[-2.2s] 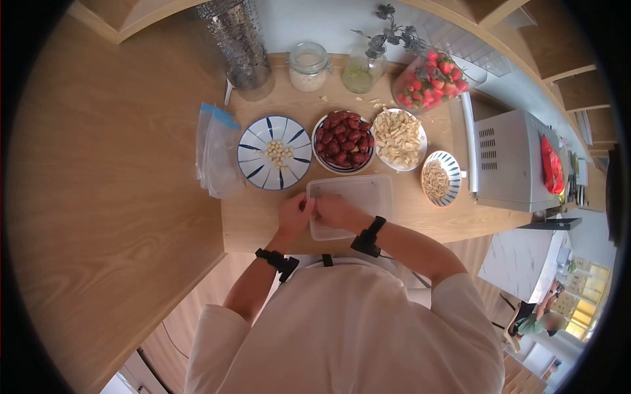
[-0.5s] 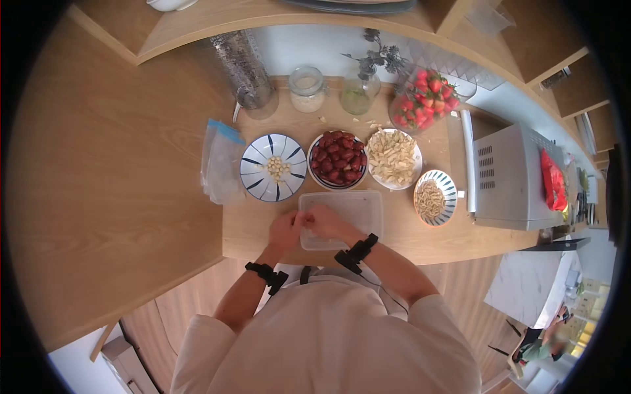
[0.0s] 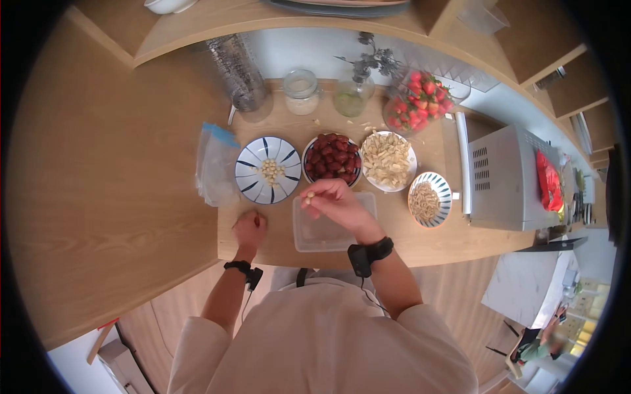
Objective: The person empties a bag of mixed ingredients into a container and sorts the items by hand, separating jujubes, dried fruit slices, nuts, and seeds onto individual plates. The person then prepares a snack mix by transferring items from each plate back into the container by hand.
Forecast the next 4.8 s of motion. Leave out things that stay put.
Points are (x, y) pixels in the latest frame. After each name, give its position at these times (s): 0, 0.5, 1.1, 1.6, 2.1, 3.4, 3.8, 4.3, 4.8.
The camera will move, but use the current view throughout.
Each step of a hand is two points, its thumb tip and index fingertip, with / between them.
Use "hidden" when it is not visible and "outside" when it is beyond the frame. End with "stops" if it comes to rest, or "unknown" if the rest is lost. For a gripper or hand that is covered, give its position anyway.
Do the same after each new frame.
clear plastic container: (335, 222) (335, 222) (335, 222) (335, 222) (335, 222) (334, 222) (342, 223) (360, 222) (360, 222)
pale round seeds: (310, 198) (274, 178) hidden hidden hidden hidden hidden hidden hidden
right hand: (307, 201)/(298, 197) (279, 182)/(279, 175) (323, 239)/(321, 236) (316, 232)/(315, 231) (276, 180)/(278, 175) (377, 229)/(379, 227) (378, 231)/(383, 225) (404, 226)/(401, 226) (440, 226)/(437, 229)

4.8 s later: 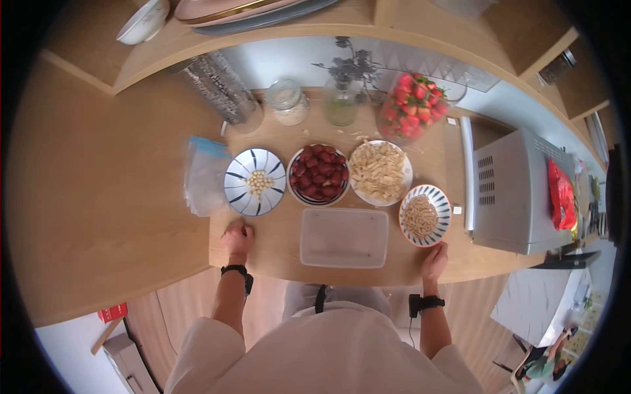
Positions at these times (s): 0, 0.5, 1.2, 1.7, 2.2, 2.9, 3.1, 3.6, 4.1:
clear plastic container: (344, 237) (344, 237) (344, 237) (344, 237) (344, 238) (316, 235) stops
left hand: (246, 226)/(243, 230) (247, 227)/(244, 231) (288, 242)/(283, 243) (288, 240)/(282, 243) (302, 234)/(292, 239) (265, 210)/(258, 215) (255, 192)/(249, 193) (251, 187)/(245, 170) (268, 200)/(265, 201)
right hand: (436, 244)/(433, 246) (427, 241)/(435, 237) (422, 237)/(439, 235) (423, 238)/(438, 236) (422, 237)/(436, 238) (424, 238)/(437, 238) (424, 238)/(436, 238) (373, 240)/(375, 242) (368, 237)/(383, 222)

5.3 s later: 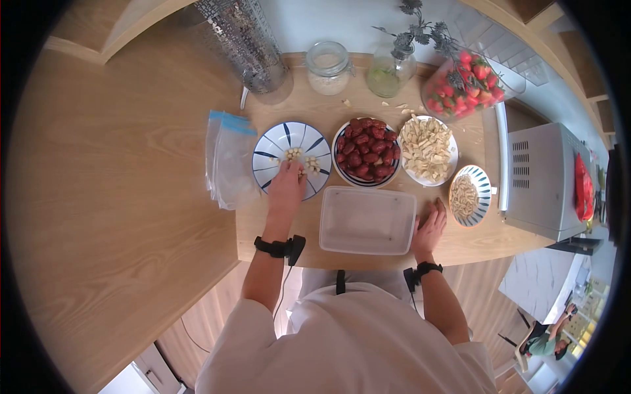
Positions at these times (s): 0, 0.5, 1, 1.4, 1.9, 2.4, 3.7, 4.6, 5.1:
pinch of pale round seeds: hidden hidden (301, 175) (302, 175) (316, 185) (363, 217) (362, 215) (362, 215) hidden
left hand: (304, 177)/(300, 168) (306, 176)/(302, 171) (302, 176)/(302, 174) (301, 179)/(303, 174) (320, 190)/(320, 181) (364, 220)/(365, 215) (312, 174)/(309, 158) (305, 178)/(304, 172) (340, 213)/(339, 209)

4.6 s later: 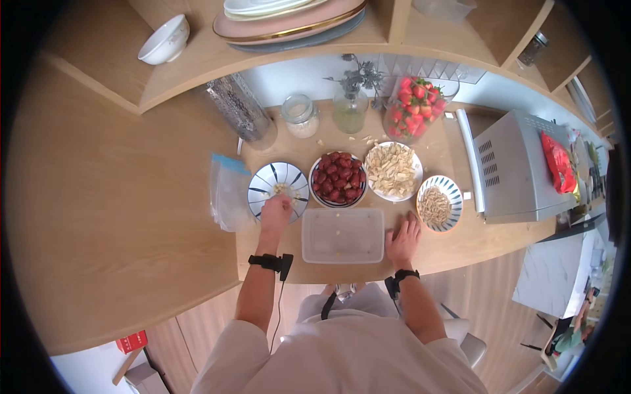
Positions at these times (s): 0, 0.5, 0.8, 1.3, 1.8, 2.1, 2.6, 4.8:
left hand: (289, 206)/(288, 201) (314, 227)/(313, 224) (340, 247)/(339, 242) (344, 245)/(339, 241) (301, 209)/(296, 203) (288, 215)/(281, 200) (284, 206)/(280, 199) unknown

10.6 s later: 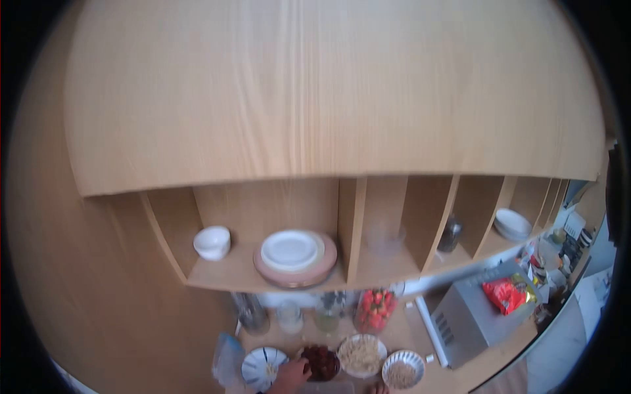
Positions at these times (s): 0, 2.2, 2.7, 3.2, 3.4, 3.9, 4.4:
oblong red jujube: (307, 369) (310, 390) stops
dark red jujube: hidden hidden (326, 371) (326, 371) (326, 371) (322, 367) (328, 393)
left hand: (312, 374)/(308, 366) outside outside stops
right hand: outside/(373, 393) (324, 373)/(326, 369) (326, 375)/(328, 368) (328, 376)/(327, 368) (326, 376)/(326, 368) (318, 374)/(318, 366) outside/(326, 392)

